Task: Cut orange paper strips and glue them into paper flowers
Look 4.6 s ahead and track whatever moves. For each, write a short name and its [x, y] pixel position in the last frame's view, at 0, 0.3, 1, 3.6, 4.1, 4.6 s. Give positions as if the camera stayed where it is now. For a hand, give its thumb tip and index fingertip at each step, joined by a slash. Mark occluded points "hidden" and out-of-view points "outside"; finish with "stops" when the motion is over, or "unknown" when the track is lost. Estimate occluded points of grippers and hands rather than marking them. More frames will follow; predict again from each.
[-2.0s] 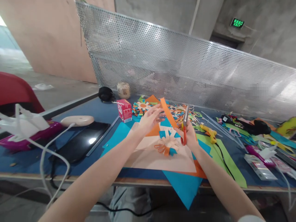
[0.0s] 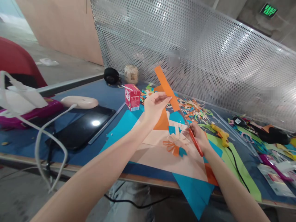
orange paper strip: [167, 88] [170, 91] stops
left hand: [171, 99]/[169, 96] [173, 101]/[171, 99] stops

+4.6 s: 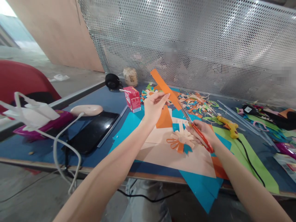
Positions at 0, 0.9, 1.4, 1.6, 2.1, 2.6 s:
orange paper strip: [166, 89] [168, 91] [170, 93] [170, 93] [172, 94] [173, 94]
left hand: [169, 95]/[170, 95] [173, 97]/[170, 99] [173, 99]/[172, 100] [173, 99]/[172, 100] [174, 100]/[174, 102] [174, 99]/[172, 99]

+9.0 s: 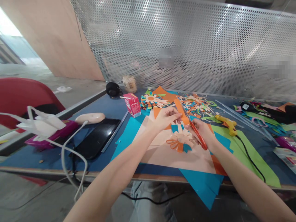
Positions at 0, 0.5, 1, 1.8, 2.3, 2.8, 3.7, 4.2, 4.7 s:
orange paper strip: [181, 111] [183, 112] [168, 107] [158, 99] [165, 100] [169, 101] [174, 108] [175, 108] [172, 110]
red and yellow scissors: hidden [193, 125] [188, 120] [182, 116] [195, 98] [194, 105] [193, 124] stops
left hand: [184, 114]/[179, 118] [184, 117]/[179, 119] [167, 107]/[166, 108] [159, 105]/[159, 103] [164, 105]/[164, 101] [166, 106]/[163, 97] [173, 107]/[168, 96] [174, 110]/[167, 93] [174, 112]/[163, 89]

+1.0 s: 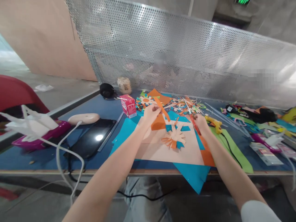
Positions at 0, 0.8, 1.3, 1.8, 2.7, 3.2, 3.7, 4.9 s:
orange paper strip: [162, 109] [154, 101] [160, 102] [163, 103] [168, 109] [169, 110] [166, 111] [167, 112]
red and yellow scissors: [180, 120] [176, 117] [187, 101] [186, 107] [185, 123] stops
left hand: [161, 108]/[161, 109] [155, 106]/[155, 105] [159, 107]/[159, 103] [160, 107]/[158, 99] [167, 109]/[163, 98] [168, 111]/[162, 95] [169, 112]/[159, 92] [169, 111]/[165, 99]

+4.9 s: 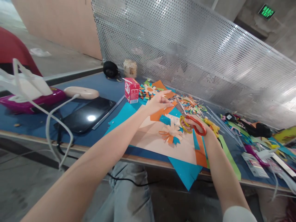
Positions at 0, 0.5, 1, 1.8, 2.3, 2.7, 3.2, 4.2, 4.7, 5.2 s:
orange paper strip: [170, 106] [170, 106] [169, 108] [168, 110] [162, 111] [162, 111] [166, 102] [170, 105] [170, 103] [170, 107]
red and yellow scissors: [188, 120] [188, 120] [192, 114] [189, 125] stops
peach, orange and blue paper flower: [171, 134] [171, 134] [171, 134] [171, 134] [169, 134] [171, 127] [185, 112] [183, 112] stops
left hand: [172, 106]/[171, 92] [173, 106]/[173, 97] [171, 110]/[171, 101] [168, 113]/[166, 108] [164, 104]/[160, 108] [164, 103]/[160, 107] [171, 100]/[165, 101] [174, 103]/[167, 106] [175, 107]/[175, 105] [174, 106]/[175, 105]
right hand: [183, 120]/[184, 123] [183, 120]/[184, 123] [185, 115]/[194, 116] [172, 135]/[171, 126] [169, 148]/[164, 131] [173, 132]/[173, 131] [197, 106]/[197, 109] [184, 113]/[185, 112] stops

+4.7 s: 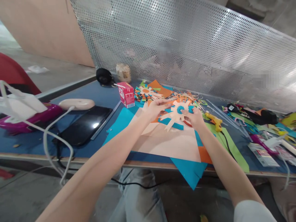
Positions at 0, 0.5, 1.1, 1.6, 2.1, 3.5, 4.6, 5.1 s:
orange paper strip: [166, 102] [167, 106] [170, 101] [170, 101] [171, 101] hidden [173, 103] [171, 103]

